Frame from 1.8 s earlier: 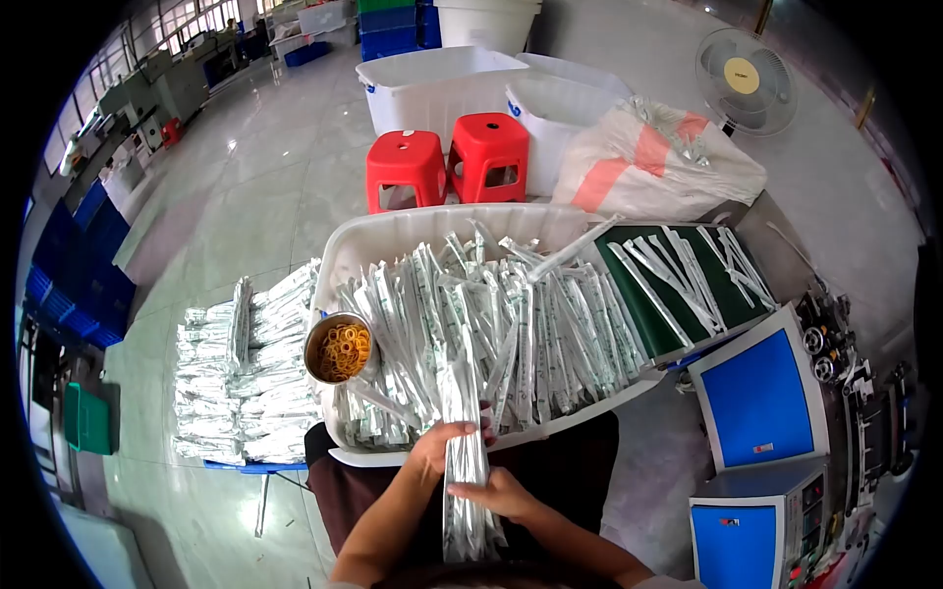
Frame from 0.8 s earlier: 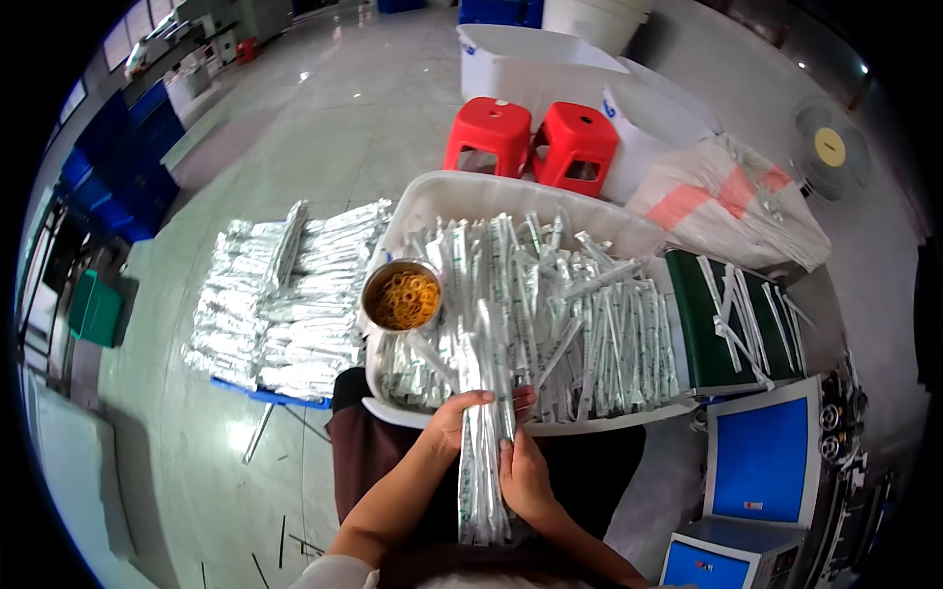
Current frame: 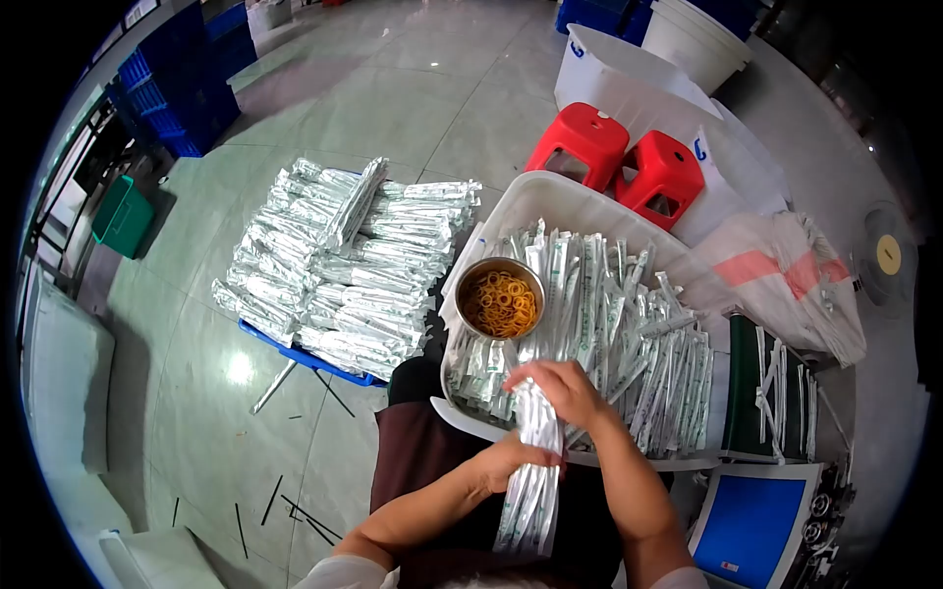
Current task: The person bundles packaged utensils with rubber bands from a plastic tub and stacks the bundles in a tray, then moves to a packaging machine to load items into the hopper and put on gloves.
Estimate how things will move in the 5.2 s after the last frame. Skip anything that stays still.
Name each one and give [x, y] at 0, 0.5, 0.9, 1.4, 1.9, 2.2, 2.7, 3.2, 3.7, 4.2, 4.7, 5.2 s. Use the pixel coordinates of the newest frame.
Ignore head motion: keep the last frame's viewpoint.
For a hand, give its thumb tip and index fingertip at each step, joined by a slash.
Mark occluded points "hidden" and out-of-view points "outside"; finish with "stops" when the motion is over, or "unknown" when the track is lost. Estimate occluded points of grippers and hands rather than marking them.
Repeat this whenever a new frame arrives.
bundle of wrapped utensils: [535, 464] [464, 436] [505, 446] [542, 481] [580, 504] [506, 451] [310, 298] [308, 283] [303, 296] stops
bundle of wrapped utensils: hidden hidden hidden hidden hidden hidden hidden hidden [684, 360] [668, 339] [670, 403] [614, 431]
left hand: [551, 466]/[564, 446] [474, 428]/[479, 391] [543, 461]/[552, 431] [571, 515]/[595, 492] [596, 546]/[617, 518] [509, 503]/[509, 458] [319, 284]/[304, 272] [327, 300]/[312, 281] [479, 416]/[475, 387] [472, 418]/[477, 402] [638, 396]/[632, 398] [609, 428]/[632, 421]
right hand: [531, 367]/[519, 374] [504, 304]/[506, 301] [570, 430]/[576, 423] [668, 496]/[676, 489] [623, 494]/[634, 443] [500, 471]/[496, 410] [513, 404]/[512, 392] [653, 424]/[673, 410] [661, 393]/[703, 384] [644, 384]/[673, 369] [651, 411]/[663, 391] [664, 340]/[698, 313]

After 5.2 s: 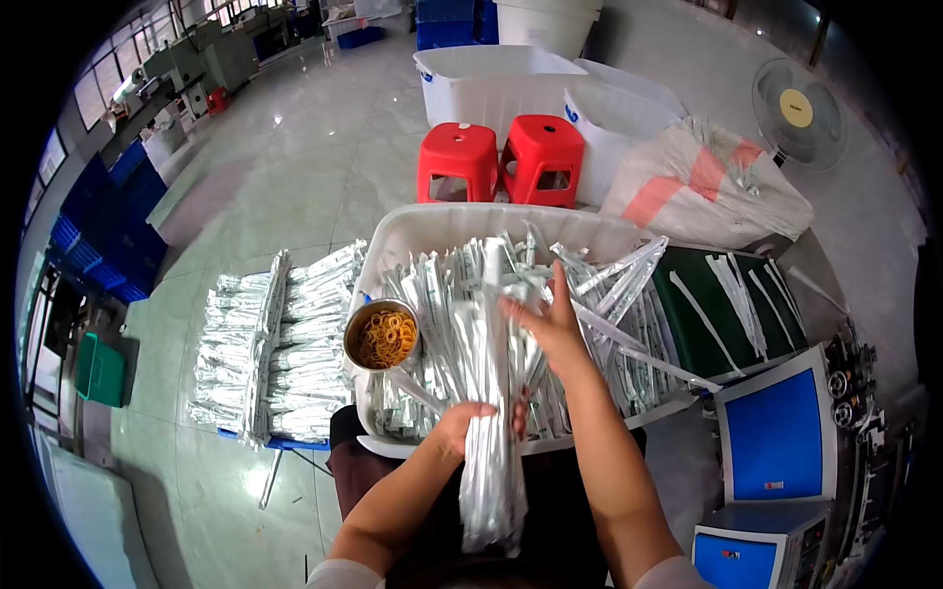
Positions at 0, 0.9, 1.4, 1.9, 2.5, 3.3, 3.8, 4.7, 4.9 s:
bundle of wrapped utensils: [491, 412] [453, 449] [431, 454] [373, 453] [357, 452] [424, 488] [482, 456] [357, 418] [287, 352]
left hand: [487, 411]/[525, 396] [463, 428]/[474, 418] [438, 426]/[449, 417] [385, 445]/[390, 418] [370, 444]/[372, 416] [444, 497]/[463, 463] [490, 462]/[501, 446] [387, 483]/[391, 443] [314, 384]/[295, 362]
right hand: [500, 310]/[547, 267] [470, 426]/[489, 405] [471, 435]/[474, 433] [398, 334]/[395, 325] [378, 331]/[383, 333] [530, 453]/[543, 462] [467, 475]/[459, 424] [387, 400]/[378, 414] [351, 383]/[352, 406]

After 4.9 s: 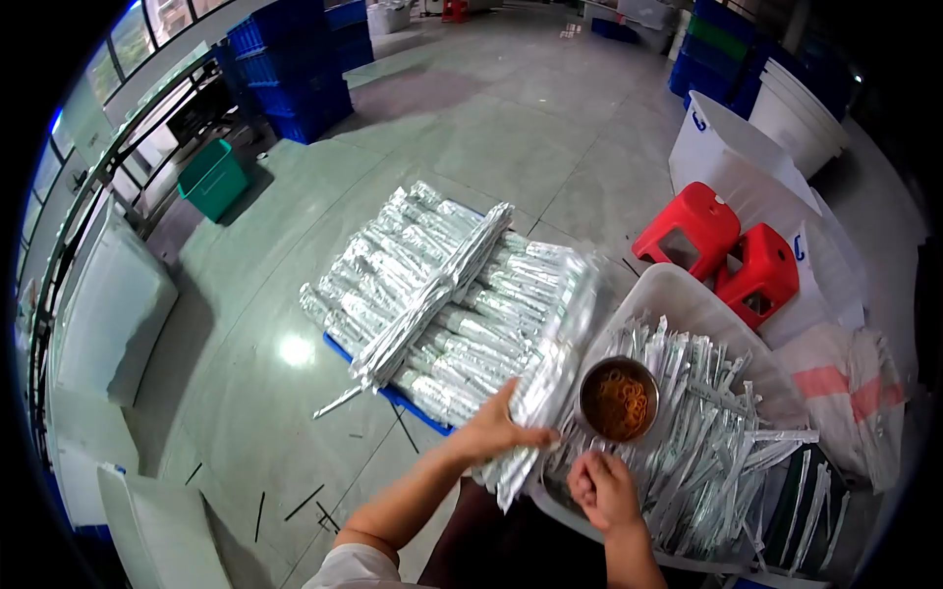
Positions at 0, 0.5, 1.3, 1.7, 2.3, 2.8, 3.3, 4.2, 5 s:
bundle of wrapped utensils: [545, 386] [489, 251] stops
bundle of wrapped utensils: hidden hidden hidden hidden hidden hidden hidden [743, 457] [711, 546]
small bunch of wrapped utensils: hidden hidden [801, 453] [791, 441] [849, 466] [769, 515] [772, 510] hidden hidden
left hand: [553, 434]/[517, 375] [482, 280]/[474, 257] [554, 493]/[555, 471] [560, 507]/[568, 489] [566, 505]/[574, 499] [567, 502]/[573, 500] [569, 501]/[573, 501] [570, 502]/[574, 501] [689, 549]/[682, 502]
right hand: [593, 455]/[582, 477] [673, 494]/[661, 511] [750, 471]/[779, 464] [772, 444]/[770, 455] [854, 443]/[855, 443] [737, 559]/[748, 550] [746, 584]/[750, 577] [711, 480]/[750, 475] [693, 570]/[713, 528]

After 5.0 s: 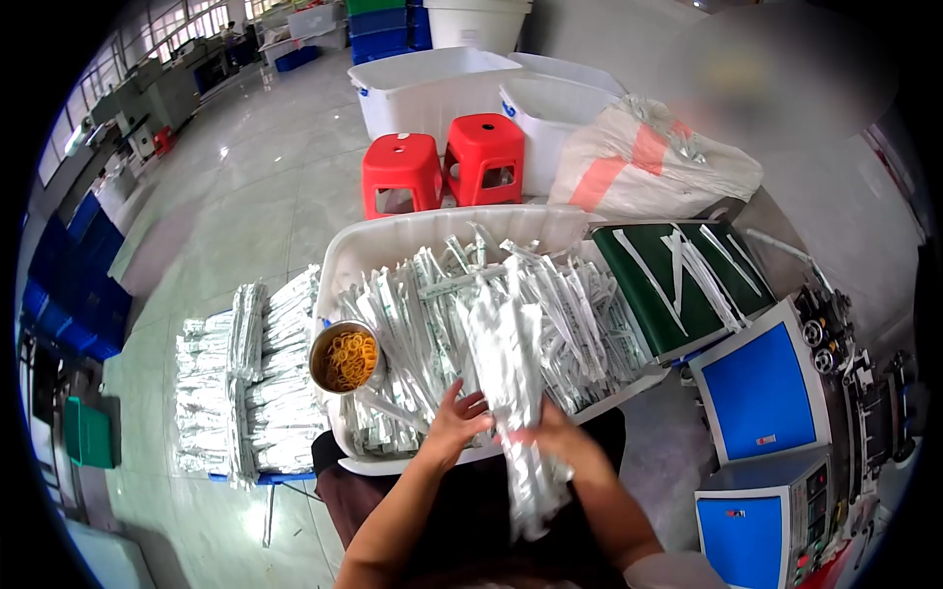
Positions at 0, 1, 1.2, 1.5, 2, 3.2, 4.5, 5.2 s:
bundle of wrapped utensils: [514, 401] [433, 479] [424, 466] [418, 450] [437, 466] [333, 484] [446, 524] [405, 487]
left hand: [489, 419]/[468, 386] [434, 478]/[465, 447] [434, 469]/[448, 441] [414, 440]/[427, 417] [425, 437]/[456, 422] [335, 481]/[346, 452] [465, 540]/[486, 502] [429, 586]/[457, 527]
right hand: [510, 435]/[508, 384] [398, 402]/[409, 402] [519, 324]/[519, 324] [571, 348]/[575, 341] [487, 505]/[487, 486] [338, 351]/[346, 354] [466, 467]/[445, 405] [387, 490]/[375, 462]

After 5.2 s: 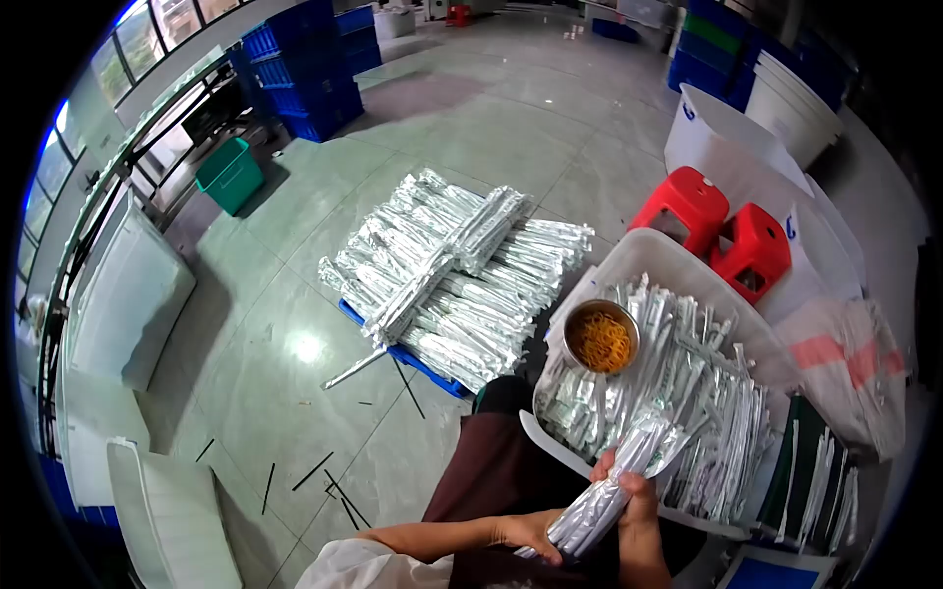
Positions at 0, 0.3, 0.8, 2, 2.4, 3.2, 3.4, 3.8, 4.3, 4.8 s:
bundle of wrapped utensils: [613, 483] [573, 352] hidden [465, 216] stops
bundle of wrapped utensils: hidden hidden hidden [739, 422] [682, 475] [632, 469] [625, 460] [640, 473] [599, 466] [539, 439]
left hand: [557, 567]/[595, 531] [545, 432]/[551, 372] unknown
right hand: [627, 483]/[617, 452] [619, 341]/[613, 315] unknown

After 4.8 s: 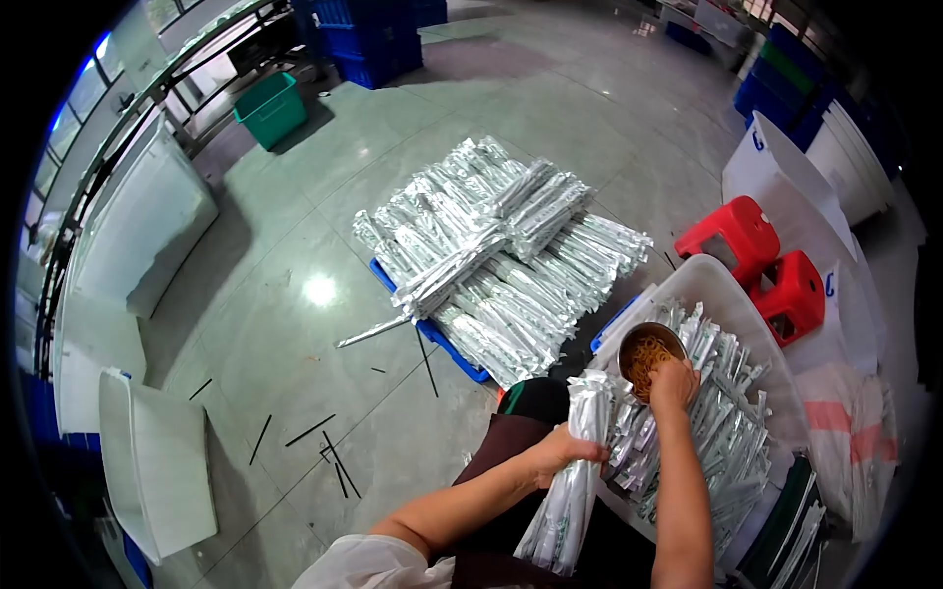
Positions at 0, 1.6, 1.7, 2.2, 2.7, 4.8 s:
bundle of wrapped utensils: [575, 471] [606, 509] [602, 529] outside [616, 507] hidden
left hand: [602, 456]/[610, 441] [626, 507]/[646, 505] [629, 516]/[645, 519] outside/[667, 584] [607, 550]/[608, 519] unknown
right hand: [649, 374]/[654, 375] [691, 547]/[690, 555] [712, 542]/[716, 516] [684, 564]/[689, 545] [636, 520]/[637, 474] unknown

